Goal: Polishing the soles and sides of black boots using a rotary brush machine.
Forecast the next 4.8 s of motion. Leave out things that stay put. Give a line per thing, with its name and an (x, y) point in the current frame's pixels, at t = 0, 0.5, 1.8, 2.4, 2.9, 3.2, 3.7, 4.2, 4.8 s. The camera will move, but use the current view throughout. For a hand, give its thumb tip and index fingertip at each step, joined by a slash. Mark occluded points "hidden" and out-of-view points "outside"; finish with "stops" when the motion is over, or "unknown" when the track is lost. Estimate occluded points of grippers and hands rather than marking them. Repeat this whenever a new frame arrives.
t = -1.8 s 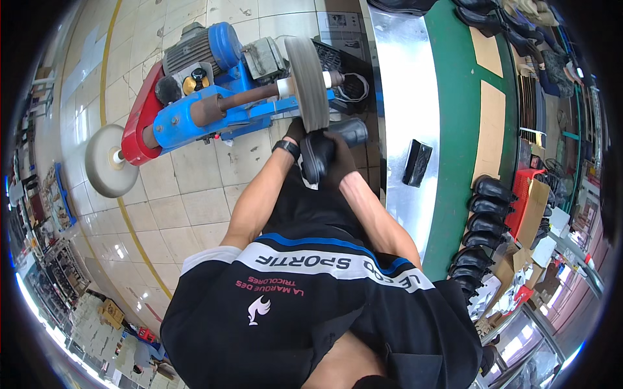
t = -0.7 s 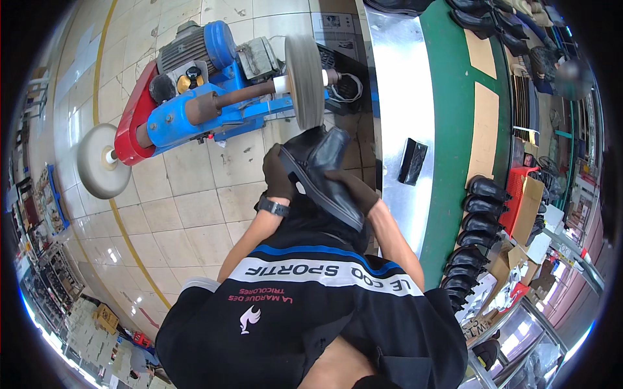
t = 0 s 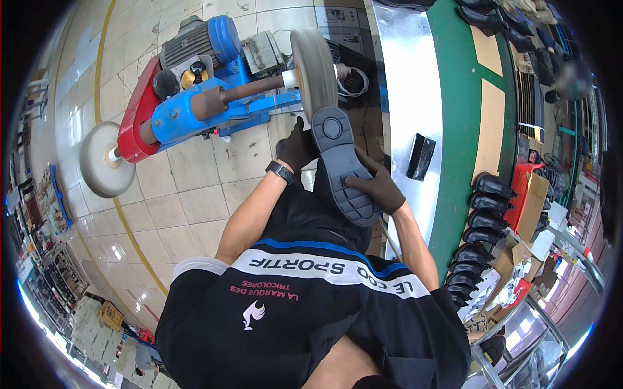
black leather ankle boot: (341, 165) (338, 152) (316, 136) (299, 134) (304, 145) (416, 168) (498, 158) (495, 170) (495, 170)
left hand: (301, 115)/(329, 123) (293, 102)/(329, 114) (290, 115)/(298, 118) (274, 142)/(275, 136) (272, 162)/(271, 155) (351, 146)/(366, 151) (421, 90)/(412, 108) (377, 111)/(364, 118) (348, 127)/(335, 134)
right hand: (348, 185)/(355, 150) (368, 155)/(347, 151) (339, 114)/(321, 119) (323, 112)/(308, 124) (324, 119)/(312, 137) (414, 190)/(409, 185) (477, 163)/(471, 159) (444, 76)/(442, 75) (478, 25)/(479, 26)

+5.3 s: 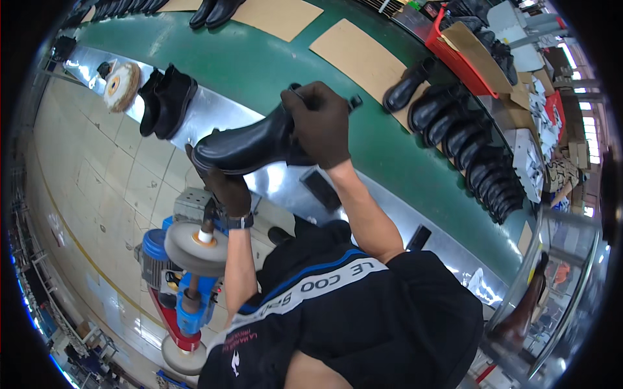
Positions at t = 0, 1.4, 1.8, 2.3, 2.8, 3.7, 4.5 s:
black leather ankle boot: (263, 141) (268, 247) (278, 262) (272, 274) (269, 278) (274, 243) (258, 266)
left hand: (210, 160)/(192, 142) (225, 241)/(228, 232) (238, 257)/(248, 239) (247, 245)/(256, 234) (254, 257)/(262, 246) (246, 242)/(245, 232) (213, 256)/(217, 257)
right hand: (288, 98)/(295, 102) (286, 264)/(273, 254) (308, 280)/(285, 256) (292, 282)/(262, 264) (290, 289)/(261, 275) (279, 246)/(277, 246) (279, 251)/(276, 248)

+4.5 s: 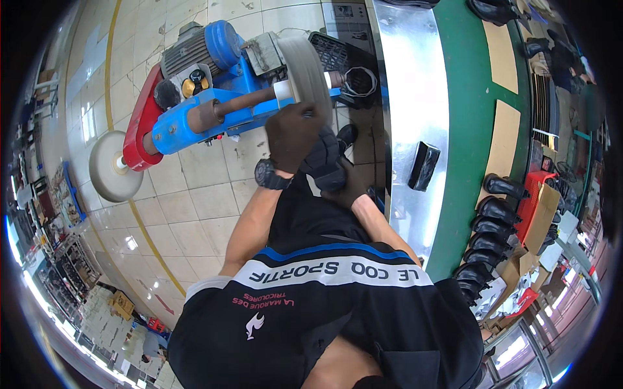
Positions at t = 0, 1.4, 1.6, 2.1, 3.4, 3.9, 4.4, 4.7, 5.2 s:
black leather ankle boot: (323, 158) (320, 164) (325, 174) (305, 181) (343, 168) (331, 164) (328, 168) (318, 156) (306, 132)
left hand: (313, 104)/(311, 109) (305, 124)/(306, 122) (303, 135)/(305, 134) (270, 157)/(277, 160) (312, 143)/(318, 126) (316, 145)/(313, 136) (308, 151)/(311, 143) (293, 134)/(302, 133) (291, 127)/(296, 126)
right hand: (333, 166)/(326, 159) (335, 144)/(314, 148) (337, 170)/(323, 170) (314, 193)/(329, 159) (362, 186)/(373, 163) (363, 170)/(363, 155) (365, 167)/(354, 163) (348, 143)/(332, 148) (331, 118)/(321, 128)

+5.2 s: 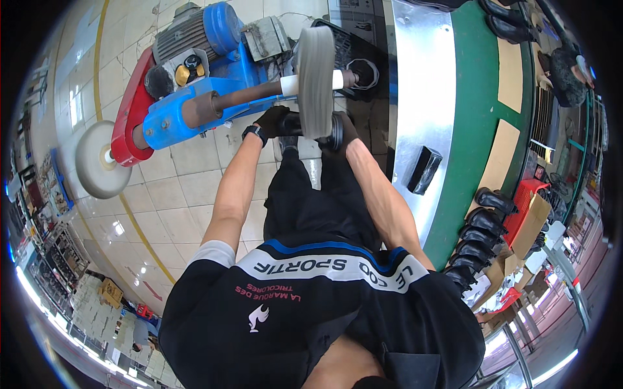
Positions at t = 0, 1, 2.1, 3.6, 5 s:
black leather ankle boot: (310, 128) (414, 206) (504, 192) (501, 195) (501, 195)
black polishing wax block: (423, 170) (423, 170) (423, 170) (323, 137) (423, 185)
left hand: (290, 116)/(294, 115) (340, 173)/(356, 155) (444, 128)/(431, 129) (321, 150)/(313, 138) (235, 112)/(245, 109)
right hand: (333, 111)/(321, 120) (393, 211)/(401, 192) (471, 162)/(474, 172) (310, 150)/(336, 114) (402, 180)/(417, 182)

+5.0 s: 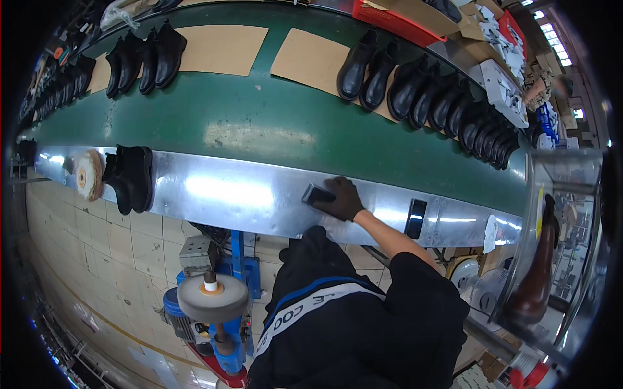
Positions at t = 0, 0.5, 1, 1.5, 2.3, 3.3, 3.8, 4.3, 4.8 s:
black leather ankle boot: (355, 66) (355, 66) (361, 70) (294, 96) (262, 319) (258, 277) (257, 271) (269, 312) (265, 282)
left hand: (240, 314)/(240, 305) (248, 319)/(249, 311) (259, 308)/(258, 300) (241, 200)/(238, 179) (286, 311)/(262, 290) (267, 282)/(256, 284) (258, 281)/(262, 275) (268, 312)/(248, 319) (254, 299)/(252, 292)
right hand: (323, 198)/(331, 175) (342, 104)/(346, 104) (355, 67)/(369, 66) (297, 119)/(304, 92) (327, 237)/(281, 236) (294, 244)/(280, 239) (268, 246)/(268, 233) (326, 256)/(299, 254) (314, 245)/(296, 237)

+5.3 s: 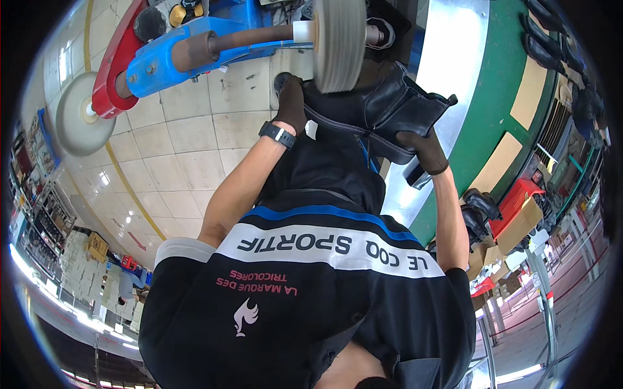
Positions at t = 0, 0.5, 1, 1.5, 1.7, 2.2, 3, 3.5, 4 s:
black leather ankle boot: hidden hidden hidden hidden (480, 206) (480, 206) (480, 206) (465, 201) (508, 225)
black leather ankle boot: (375, 112) (365, 106) (417, 196) (505, 222) (492, 197) (492, 190) (487, 185) (483, 190) (483, 190)
left hand: (297, 78)/(308, 79) (337, 88)/(339, 71) (408, 134)/(416, 130) (476, 182)/(500, 176) (462, 165)/(481, 147) (378, 86)/(378, 69) (312, 80)/(313, 75) (298, 67)/(299, 63) (500, 158)/(488, 155)
right hand: (399, 136)/(399, 116) (366, 138)/(377, 126) (404, 231)/(428, 214) (477, 207)/(488, 204) (482, 173)/(482, 172) (480, 173)/(479, 180) (469, 160)/(471, 186) (467, 189)/(468, 190) (493, 208)/(495, 208)

